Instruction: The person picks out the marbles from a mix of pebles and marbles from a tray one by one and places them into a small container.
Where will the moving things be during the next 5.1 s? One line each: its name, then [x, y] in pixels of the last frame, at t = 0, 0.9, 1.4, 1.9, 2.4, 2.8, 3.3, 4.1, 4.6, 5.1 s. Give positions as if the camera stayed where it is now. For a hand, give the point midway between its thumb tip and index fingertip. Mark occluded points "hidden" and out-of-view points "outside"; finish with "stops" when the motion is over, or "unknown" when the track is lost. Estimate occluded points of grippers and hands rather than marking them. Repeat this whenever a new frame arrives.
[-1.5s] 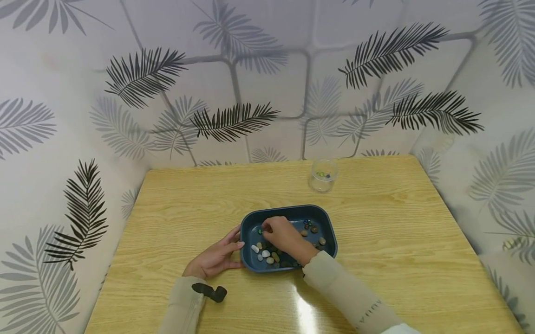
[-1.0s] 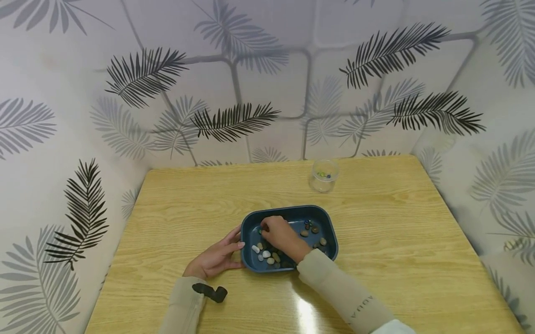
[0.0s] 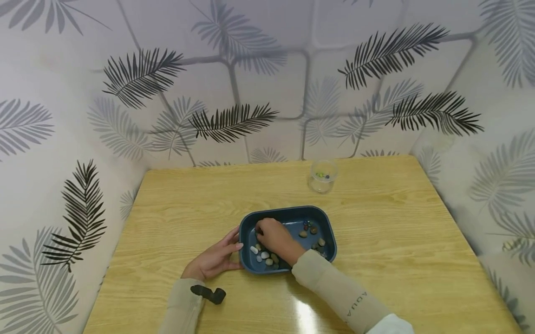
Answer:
green glass marble: hidden hidden [257, 230] [268, 228] [285, 220] [304, 205] [323, 189] [325, 175] [325, 175] hidden
right hand: [258, 227] [257, 227] [257, 226] [268, 225] [285, 217] [301, 203] [319, 189] [321, 175] stops

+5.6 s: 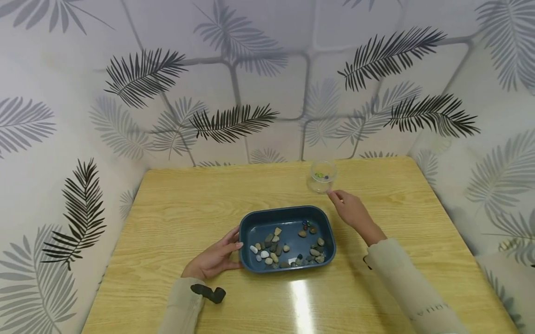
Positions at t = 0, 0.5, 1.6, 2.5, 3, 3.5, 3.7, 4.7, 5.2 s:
left hand: [247, 229] [246, 229] [247, 229] [248, 231] [247, 229] [258, 221] [272, 225] [306, 226] [307, 227]
right hand: [325, 191] [326, 205] [321, 219] [322, 224] stops

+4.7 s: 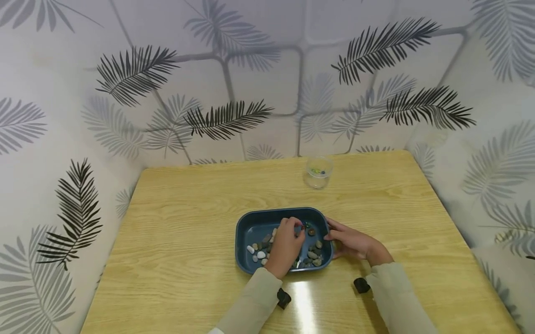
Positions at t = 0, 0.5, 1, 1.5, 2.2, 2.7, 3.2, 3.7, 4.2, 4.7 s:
red glass marble: hidden hidden hidden hidden hidden hidden [306, 230] [302, 230] [297, 206] [303, 181]
left hand: [302, 222] [303, 223] [304, 224] [304, 226] [306, 229] [306, 226] [309, 226] [307, 225] [300, 204] [304, 182]

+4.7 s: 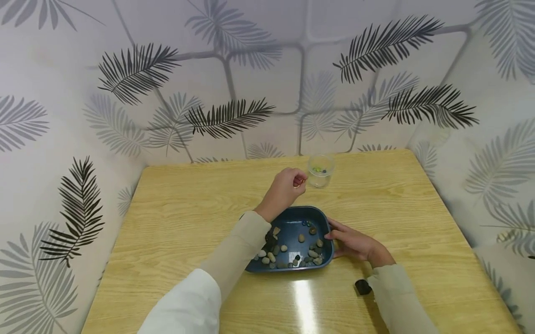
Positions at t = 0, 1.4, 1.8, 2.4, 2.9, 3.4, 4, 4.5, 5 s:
left hand: [305, 181] [314, 168] [311, 170] [309, 181] [302, 204] [303, 217] stops

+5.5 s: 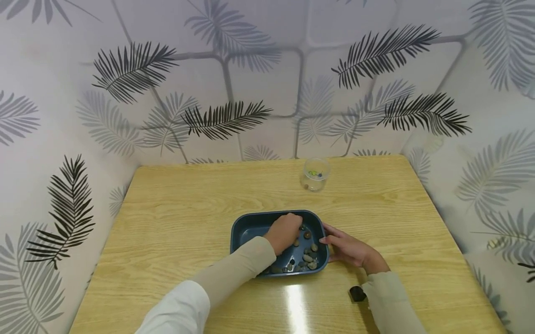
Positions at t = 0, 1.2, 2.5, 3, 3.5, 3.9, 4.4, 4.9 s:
blue glass marble: hidden [302, 215] [310, 178] [307, 174] [310, 171] [310, 171] hidden hidden
left hand: [298, 225] [303, 212] [311, 178] [308, 175] [310, 171] [311, 171] [306, 170] [297, 172]

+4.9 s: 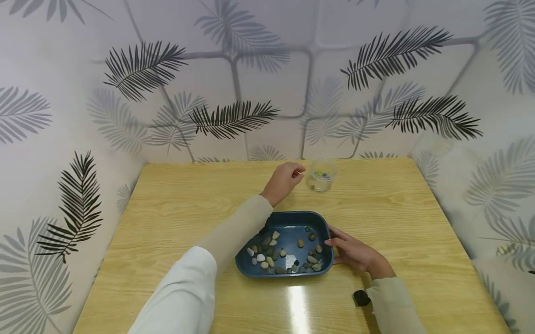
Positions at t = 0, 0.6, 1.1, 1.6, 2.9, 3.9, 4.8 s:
teal glass marble: [308, 229] [308, 229] [308, 229] [308, 229] [308, 229] [310, 229] [315, 219]
left hand: [304, 173] [302, 195] [302, 216] [306, 221] [310, 225] [309, 227] [315, 215]

